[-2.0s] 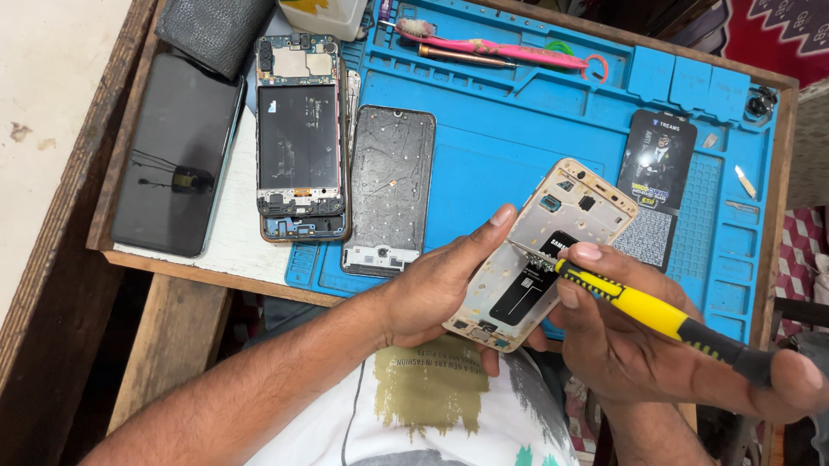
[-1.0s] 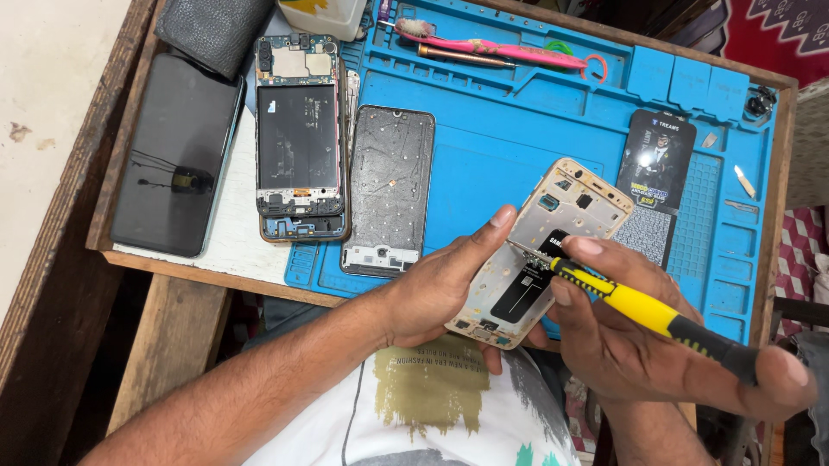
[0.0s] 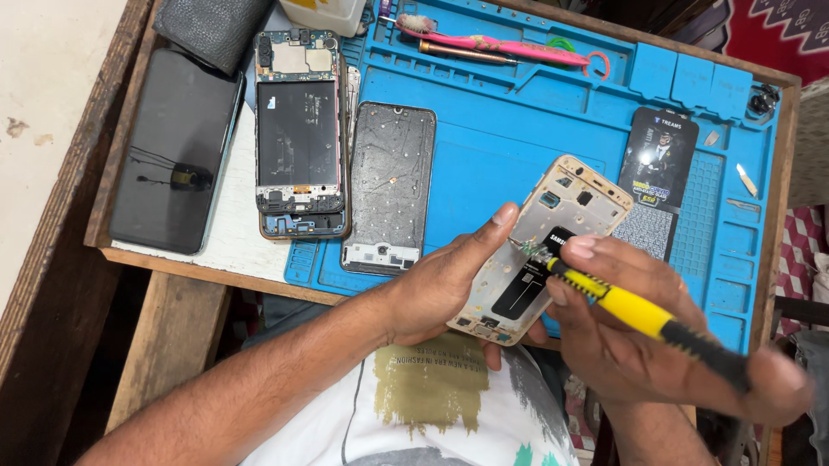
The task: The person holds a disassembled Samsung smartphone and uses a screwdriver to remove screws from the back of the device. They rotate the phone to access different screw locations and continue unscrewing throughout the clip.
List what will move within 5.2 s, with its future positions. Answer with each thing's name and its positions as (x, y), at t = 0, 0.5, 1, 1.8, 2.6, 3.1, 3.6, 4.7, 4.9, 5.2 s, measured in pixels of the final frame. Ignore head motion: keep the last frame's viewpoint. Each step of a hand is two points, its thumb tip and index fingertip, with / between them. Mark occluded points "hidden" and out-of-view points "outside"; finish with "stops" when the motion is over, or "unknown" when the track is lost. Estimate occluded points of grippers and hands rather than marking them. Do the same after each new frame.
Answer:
gold Samsung phone frame: (539, 251) (540, 252) (514, 202) (501, 179) (509, 184) (510, 188) (510, 184) (528, 233) stops
yellow and black screwdriver: (635, 311) (653, 295) (676, 253) (693, 211) (685, 214) (680, 212) (659, 207) (615, 325) (610, 320) (596, 316)
left hand: (502, 206)/(556, 276) (503, 206)/(559, 265) (455, 163)/(549, 193) (429, 153)/(538, 169) (431, 155)/(545, 174) (432, 155)/(547, 180) (438, 153)/(545, 173) (487, 184)/(545, 229) stops
right hand: (561, 282)/(603, 259) (564, 268)/(604, 253) (612, 258)/(722, 236) (657, 223)/(635, 233) (646, 228)/(662, 214) (633, 236)/(740, 192) (604, 229)/(614, 225) (534, 311)/(577, 279) (528, 304)/(581, 281) (523, 319)/(562, 277)

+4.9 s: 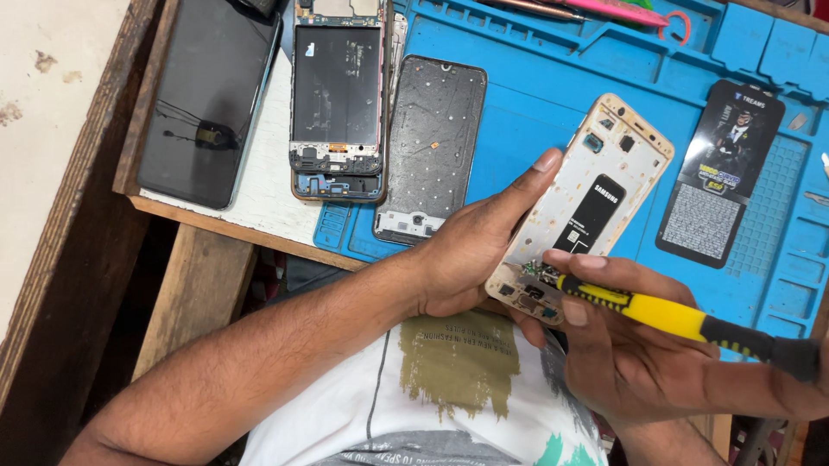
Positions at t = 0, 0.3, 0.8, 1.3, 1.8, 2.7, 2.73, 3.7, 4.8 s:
gold Samsung phone frame: (579, 212) (576, 213) (571, 215) (568, 214) (564, 193) (563, 186) (563, 186) (566, 189) (557, 179)
yellow and black screwdriver: (665, 316) (646, 310) (646, 302) (626, 301) (630, 309) (589, 343) (588, 340) (607, 293) (594, 293)
left hand: (541, 154)/(594, 215) (537, 154)/(593, 215) (534, 156)/(586, 206) (530, 157)/(581, 209) (517, 156)/(581, 194) (512, 151)/(584, 178) (512, 150)/(584, 177) (511, 155)/(568, 176) (502, 144)/(581, 187)
right hand: (571, 291)/(637, 271) (560, 305)/(614, 265) (572, 290)/(760, 320) (553, 292)/(714, 282) (546, 285)/(728, 292) (524, 312)/(548, 279) (523, 312)/(548, 279) (525, 274)/(662, 279) (527, 290)/(557, 261)

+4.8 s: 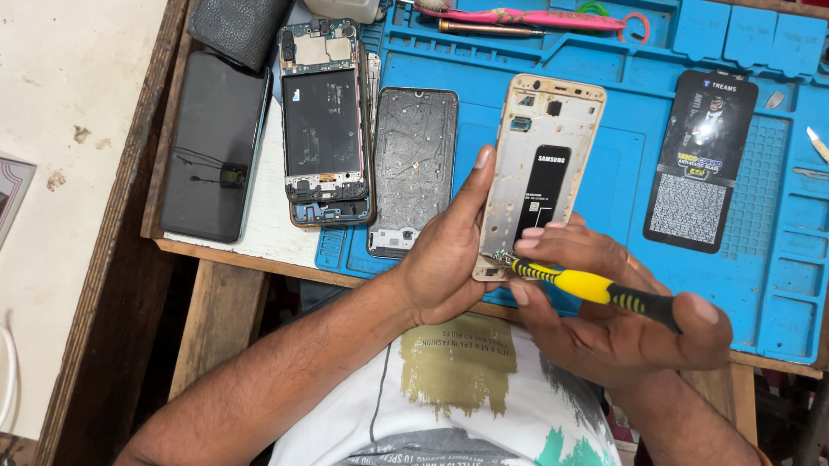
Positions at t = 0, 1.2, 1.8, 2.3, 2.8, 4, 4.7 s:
gold Samsung phone frame: (539, 181) (511, 156) (511, 157) (512, 159) (514, 160) (520, 161) (525, 163)
yellow and black screwdriver: (583, 286) (635, 277) (618, 277) (620, 275) (615, 276) (590, 298) (591, 288)
left hand: (480, 155)/(565, 186) (439, 136)/(547, 146) (442, 138)/(546, 144) (443, 137)/(547, 145) (445, 139)/(549, 148) (450, 143)/(551, 152) (452, 142)/(556, 157)
right hand: (520, 290)/(543, 259) (555, 274)/(650, 236) (544, 274)/(681, 253) (549, 272)/(695, 244) (543, 269)/(669, 245) (528, 284)/(636, 273) (532, 294)/(556, 259)

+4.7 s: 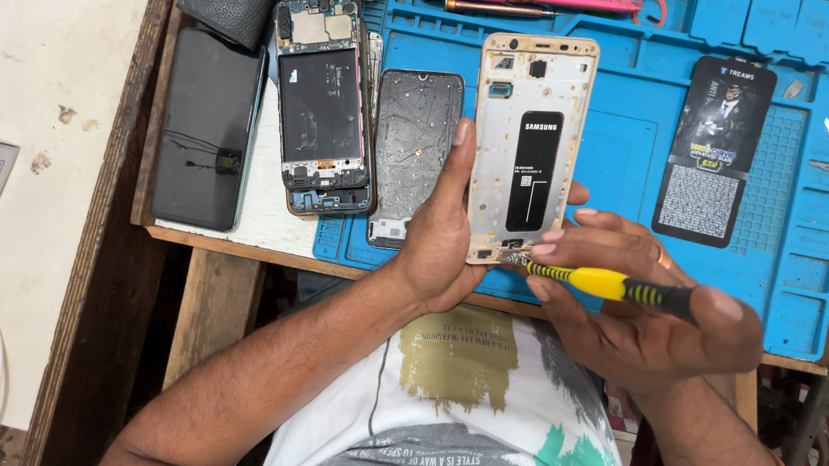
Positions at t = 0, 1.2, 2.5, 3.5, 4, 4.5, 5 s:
right hand: (536, 287)/(562, 251) (546, 283)/(568, 260) (531, 280)/(545, 260) (536, 279)/(570, 246) (536, 277)/(632, 243) (529, 280)/(600, 243) (532, 281)/(571, 249)

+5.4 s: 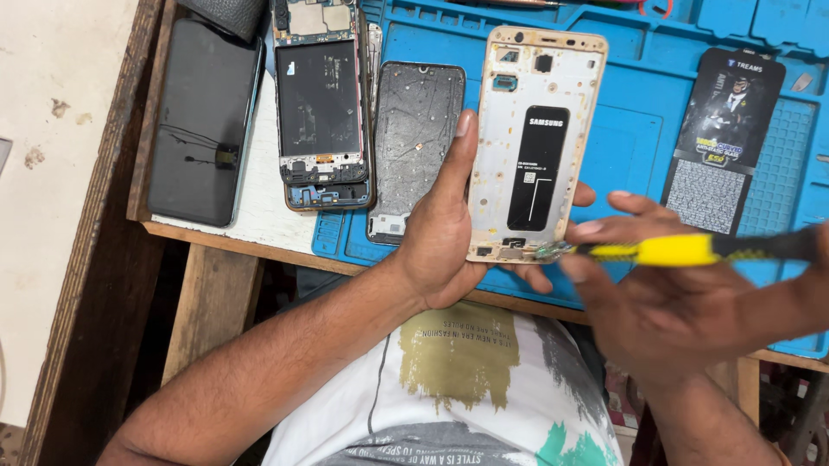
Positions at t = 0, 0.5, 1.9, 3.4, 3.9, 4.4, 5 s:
gold Samsung phone frame: (535, 145) (533, 144) (524, 145) (510, 138) (515, 140) (512, 137) (540, 172)
yellow and black screwdriver: (674, 250) (671, 239) (637, 269) (571, 204) (549, 204) (605, 186) (704, 155)
left hand: (462, 123)/(568, 139) (453, 120)/(567, 133) (453, 121)/(561, 136) (456, 99)/(540, 89) (464, 101)/(543, 94) (461, 103)/(541, 95) (538, 180)/(560, 164)
right hand: (565, 259)/(603, 247) (581, 248)/(708, 199) (560, 262)/(673, 233) (595, 156)/(531, 148) (570, 161)/(527, 159) (531, 187)/(520, 171) (640, 173)/(790, 114)

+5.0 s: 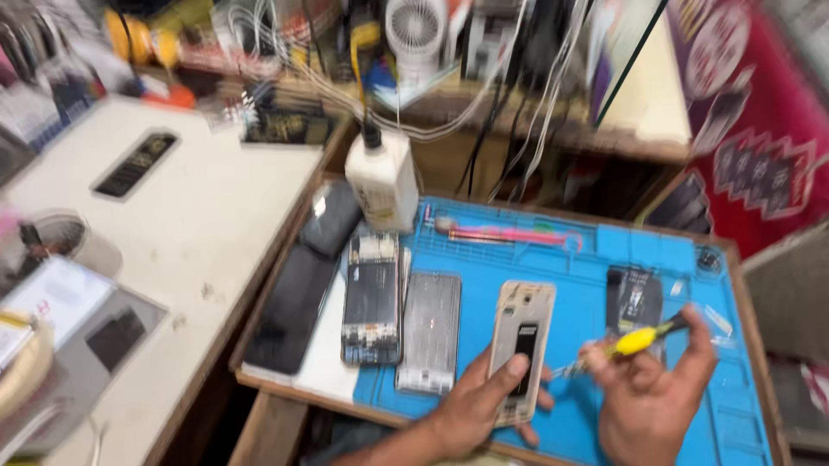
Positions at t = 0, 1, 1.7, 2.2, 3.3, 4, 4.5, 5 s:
gold Samsung phone frame: (521, 352) (457, 318) (511, 342) (495, 331) stops
yellow and black screwdriver: (633, 342) (662, 336) (626, 369) (616, 383) (595, 405) (591, 386) stops
left hand: (517, 357)/(537, 346) (464, 346)/(493, 331) (464, 322)/(536, 342) (452, 317)/(528, 332) (452, 317)/(523, 327) stops
right hand: (594, 354)/(678, 316) (622, 345)/(710, 314) (592, 385)/(687, 320) (580, 394)/(650, 336) (558, 401)/(628, 372) (563, 400)/(616, 356) (565, 401)/(625, 356) (564, 400)/(620, 350)

